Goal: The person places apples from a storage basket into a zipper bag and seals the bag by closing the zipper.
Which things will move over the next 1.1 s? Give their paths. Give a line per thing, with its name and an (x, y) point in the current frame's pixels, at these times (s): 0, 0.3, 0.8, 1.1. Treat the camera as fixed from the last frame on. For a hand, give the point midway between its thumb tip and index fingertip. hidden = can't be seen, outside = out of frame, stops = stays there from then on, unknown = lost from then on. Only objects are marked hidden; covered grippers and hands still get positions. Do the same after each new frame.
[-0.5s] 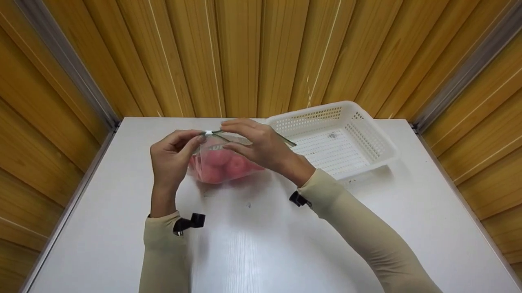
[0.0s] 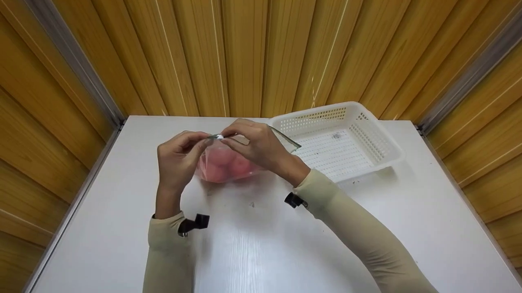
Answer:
left hand: (214, 141) (209, 140) (183, 135) unknown
right hand: (227, 141) (238, 141) (268, 139) unknown

